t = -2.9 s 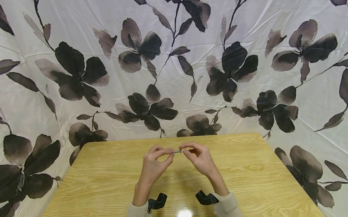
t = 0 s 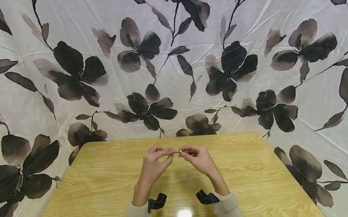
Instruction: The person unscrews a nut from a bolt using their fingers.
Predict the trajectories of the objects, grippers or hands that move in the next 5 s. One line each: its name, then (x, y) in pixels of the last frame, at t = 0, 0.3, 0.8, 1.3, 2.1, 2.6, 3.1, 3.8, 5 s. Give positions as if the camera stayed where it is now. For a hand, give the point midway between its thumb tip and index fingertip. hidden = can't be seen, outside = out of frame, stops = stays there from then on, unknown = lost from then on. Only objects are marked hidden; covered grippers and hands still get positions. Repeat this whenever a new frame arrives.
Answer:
silver metal bolt: (176, 152) (176, 152) (176, 152) (175, 152) (174, 156) (172, 163) (171, 169) (172, 175) (173, 176)
small silver nut: (181, 151) (181, 151) (181, 151) (181, 151) (183, 155) (182, 162) (180, 168) (177, 174) (178, 176)
left hand: (168, 152) (168, 152) (168, 152) (167, 152) (167, 157) (165, 164) (164, 169) (166, 174) (166, 176)
right hand: (175, 151) (174, 150) (175, 150) (176, 150) (178, 154) (176, 162) (174, 167) (172, 173) (172, 176)

